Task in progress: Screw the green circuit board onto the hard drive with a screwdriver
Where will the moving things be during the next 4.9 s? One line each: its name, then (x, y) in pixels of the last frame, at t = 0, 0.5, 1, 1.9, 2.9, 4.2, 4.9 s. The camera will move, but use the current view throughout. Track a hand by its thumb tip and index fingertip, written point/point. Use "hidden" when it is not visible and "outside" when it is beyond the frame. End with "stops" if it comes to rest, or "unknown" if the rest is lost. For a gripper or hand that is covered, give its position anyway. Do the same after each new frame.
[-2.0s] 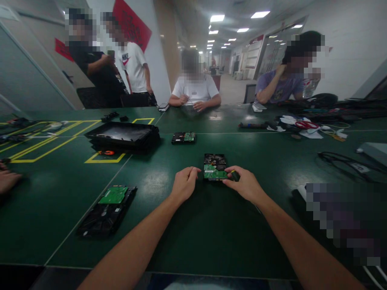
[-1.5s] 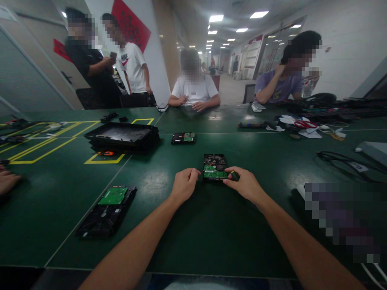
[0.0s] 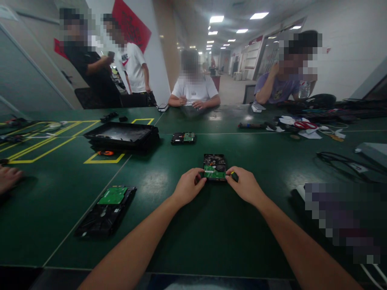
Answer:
green circuit board: (214, 173) (212, 173) (214, 174) (217, 173) (219, 165) (218, 170) (219, 171)
yellow and black screwdriver: (235, 176) (228, 180) hidden hidden (235, 185) (235, 192) (238, 192)
left hand: (205, 179)/(205, 172) (207, 180)/(205, 171) (212, 182)/(209, 167) (210, 182)/(208, 170) (219, 186)/(214, 169) (210, 182)/(207, 171) (212, 182)/(213, 175)
right hand: (227, 176)/(226, 174) (221, 179)/(220, 174) (223, 179)/(220, 174) (215, 178)/(226, 169) (229, 165)/(221, 172) (223, 173)/(223, 178) (223, 174)/(223, 180)

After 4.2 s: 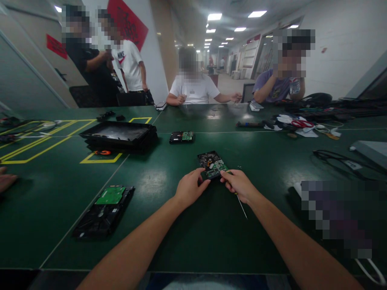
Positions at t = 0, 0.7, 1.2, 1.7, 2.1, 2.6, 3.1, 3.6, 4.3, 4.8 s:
green circuit board: (216, 169) (218, 169) (218, 169) (220, 170) (221, 172) (222, 172) (221, 166) (224, 161) (220, 169) (219, 172)
yellow and black screwdriver: (234, 190) (237, 191) (236, 189) (239, 188) (242, 186) (244, 186) (243, 183) (246, 177) (242, 182) (243, 184)
left hand: (208, 181)/(206, 170) (210, 181)/(212, 174) (211, 181)/(213, 174) (213, 182)/(214, 176) (223, 190)/(222, 182) (198, 169)/(201, 168) (196, 167)/(198, 169) (195, 166)/(198, 163) (197, 169)/(200, 174) (200, 170)/(200, 175)

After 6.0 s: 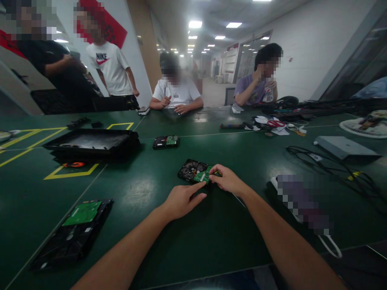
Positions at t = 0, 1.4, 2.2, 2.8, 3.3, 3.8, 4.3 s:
yellow and black screwdriver: (233, 193) (216, 173) stops
right hand: (209, 176)/(210, 174) (208, 175)/(210, 165) stops

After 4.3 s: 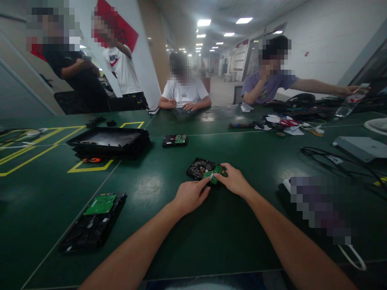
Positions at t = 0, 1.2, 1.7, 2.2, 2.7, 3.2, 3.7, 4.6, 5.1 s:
green circuit board: (212, 175) (214, 175) (216, 173) (215, 173) (212, 173) (205, 172) stops
yellow and black screwdriver: (224, 172) (248, 171) (242, 167) (241, 167) (241, 166) (239, 165) (241, 165) (245, 164) (282, 188)
left hand: (209, 188)/(210, 178) (209, 181)/(207, 176) (218, 189)/(218, 179) (219, 189)/(218, 180) (209, 183)/(211, 180) (196, 181)/(203, 175) (198, 181)/(203, 175) (200, 181)/(203, 175) (201, 182)/(203, 176)
right hand: (216, 173)/(220, 165) (236, 161)/(236, 164) (235, 165)/(236, 167) (235, 167)/(233, 166) (236, 166)/(235, 165) (234, 164)/(233, 165) (231, 165)/(231, 165) (242, 163)/(241, 162) (287, 187)/(290, 185)

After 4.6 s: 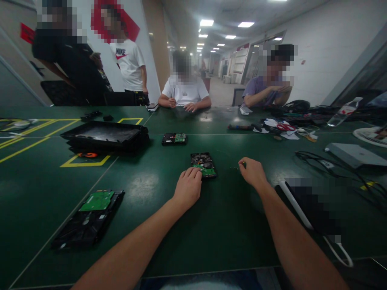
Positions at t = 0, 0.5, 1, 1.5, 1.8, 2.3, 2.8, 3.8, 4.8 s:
green circuit board: (204, 172) (205, 171) (205, 171) (203, 169) (199, 171) (193, 173) (190, 175) (203, 187) (203, 186)
black hard drive: (203, 166) (203, 166) (204, 165) (204, 165) (202, 163) (201, 171) (199, 172) (210, 188) (210, 188)
yellow and black screwdriver: (244, 165) (278, 190) (248, 178) hidden hidden hidden hidden hidden (244, 187)
left hand: (200, 180)/(203, 175) (201, 181)/(203, 175) (202, 182)/(205, 173) (224, 180)/(212, 174) (219, 172)/(212, 166) (198, 186)/(196, 178) (195, 187)/(191, 170) (201, 206)/(206, 181) (202, 205)/(206, 181)
right hand: (242, 164)/(240, 163) (284, 188)/(286, 187) (246, 175)/(244, 173) (234, 166)/(237, 163) (232, 166)/(232, 166) (233, 164)/(233, 165) (234, 161)/(234, 162) (213, 177)/(212, 178) (213, 180)/(212, 181)

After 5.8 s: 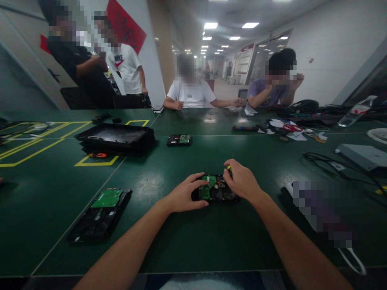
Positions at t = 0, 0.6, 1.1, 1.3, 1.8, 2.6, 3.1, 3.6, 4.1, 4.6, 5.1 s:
green circuit board: (208, 186) (207, 183) (205, 174) stops
black hard drive: (216, 188) (216, 184) (214, 176) stops
yellow and black screwdriver: (230, 171) (242, 162) (242, 156) (239, 154) (233, 144) (228, 153) stops
left hand: (207, 206)/(210, 182) (207, 200)/(208, 180) (206, 189)/(206, 172) stops
right hand: (226, 169)/(224, 165) (237, 160)/(234, 152) (237, 157)/(238, 149) (236, 157)/(237, 145) (227, 146)/(232, 135) (224, 158)/(232, 144) (223, 159)/(230, 145) (222, 159)/(230, 145) stops

